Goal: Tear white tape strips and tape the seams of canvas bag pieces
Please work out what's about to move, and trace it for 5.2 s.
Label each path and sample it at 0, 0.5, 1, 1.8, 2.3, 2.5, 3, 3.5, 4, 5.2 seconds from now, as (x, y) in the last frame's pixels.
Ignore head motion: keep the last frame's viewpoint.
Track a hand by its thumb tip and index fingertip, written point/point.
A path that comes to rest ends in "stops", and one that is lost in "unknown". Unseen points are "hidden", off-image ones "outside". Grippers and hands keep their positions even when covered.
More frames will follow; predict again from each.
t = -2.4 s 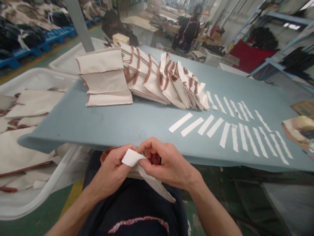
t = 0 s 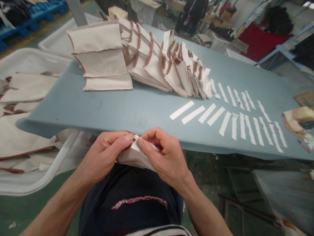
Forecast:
canvas bag piece with brown trim: (132, 157) (128, 157) (136, 163) (137, 174) (129, 181) (127, 182) (132, 177) (137, 179) (134, 174) (120, 182)
white tape strip: (141, 147) (139, 149) (142, 152) (142, 174) (136, 181) (134, 179) (137, 171) (136, 173) (135, 186) (125, 220)
right hand: (137, 140)/(140, 145) (132, 143)/(137, 146) (131, 146)/(138, 150) (137, 157)/(142, 157) (126, 173)/(124, 141) (119, 171)/(134, 156) (122, 157)/(141, 156) (141, 147)/(138, 161) (138, 165)/(141, 171) (124, 198)/(141, 177)

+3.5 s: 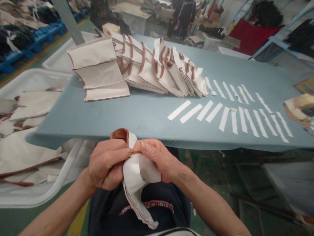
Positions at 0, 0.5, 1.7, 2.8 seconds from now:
canvas bag piece with brown trim: (135, 176) (132, 172) (120, 180) (136, 183)
white tape strip: (133, 170) (134, 182) (126, 213) (129, 180)
right hand: (135, 146)/(137, 161) (135, 163)/(139, 169) (123, 192)/(140, 175) (116, 167)/(133, 162)

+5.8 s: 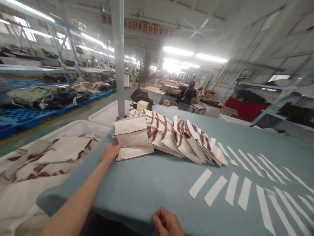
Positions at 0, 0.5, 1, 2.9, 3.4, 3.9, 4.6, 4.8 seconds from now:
canvas bag piece with brown trim: (132, 138) (135, 144) (134, 197) outside hidden outside outside outside
left hand: (122, 144)/(118, 143) (124, 142)/(123, 143) (121, 206)/(118, 206) outside outside outside outside unknown
right hand: (151, 215)/(154, 227) (155, 210)/(156, 221) (169, 202)/(168, 198) outside outside outside outside outside

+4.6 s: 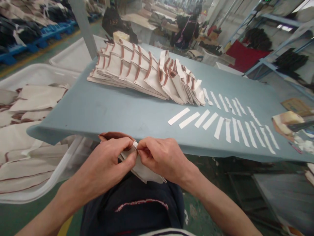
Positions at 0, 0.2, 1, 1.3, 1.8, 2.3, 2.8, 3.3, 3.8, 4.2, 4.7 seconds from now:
canvas bag piece with brown trim: (136, 164) (136, 158) (143, 165) (143, 166) (145, 165) (145, 167) (150, 166) (150, 170) (150, 170) (152, 171) (149, 170)
right hand: (142, 148)/(139, 152) (140, 149)/(139, 152) (141, 150)/(143, 152) (138, 153)/(143, 154) (143, 150)/(144, 151) (142, 147)/(147, 153) (150, 152)/(148, 155) (150, 155)/(148, 158) (149, 158)/(148, 160) (152, 158)/(150, 161) (149, 160)/(147, 162)

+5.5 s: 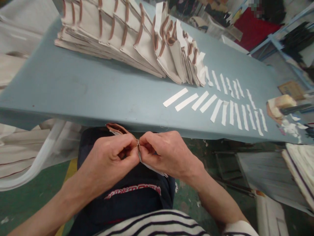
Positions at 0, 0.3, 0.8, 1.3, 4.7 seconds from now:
canvas bag piece with brown trim: (138, 152) (140, 156) (137, 155) (138, 155) (120, 114)
white tape strip: (158, 16) (158, 16) (158, 16) (158, 16) (136, 13)
left hand: (133, 149)/(131, 161) (137, 144)/(132, 154) (132, 145)/(129, 155) (133, 146)/(133, 149) (115, 95)/(114, 100)
right hand: (143, 145)/(141, 149) (138, 144)/(141, 147) (136, 146)/(138, 151) (142, 149)/(142, 154) outside/(140, 30)

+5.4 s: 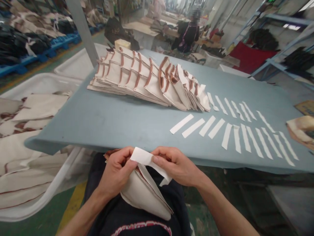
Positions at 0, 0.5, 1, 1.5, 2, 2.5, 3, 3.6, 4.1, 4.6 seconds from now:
canvas bag piece with brown trim: (141, 189) (137, 192) (138, 208) (125, 201) (131, 199) (134, 187) (133, 189) (134, 190) (133, 194) (130, 197)
white tape strip: (149, 161) (142, 166) (139, 173) (139, 176) (142, 174) (141, 177) (144, 179) (143, 177) (141, 180) (138, 183)
left hand: (139, 157)/(139, 164) (132, 160)/(129, 173) (137, 176)/(135, 191) (115, 172)/(116, 192) (123, 197)/(119, 207) (133, 182)/(133, 194) (136, 184)/(135, 198) (133, 185)/(137, 190) (133, 184)/(135, 190) (130, 188)/(129, 197)
right hand: (148, 159)/(149, 166) (143, 163)/(148, 172) (136, 177)/(140, 177) (136, 175)/(139, 182) (140, 171)/(143, 178) (137, 176)/(145, 183) (137, 179)/(144, 183) (134, 173)/(140, 178) (131, 179)/(138, 182) (128, 181)/(136, 185)

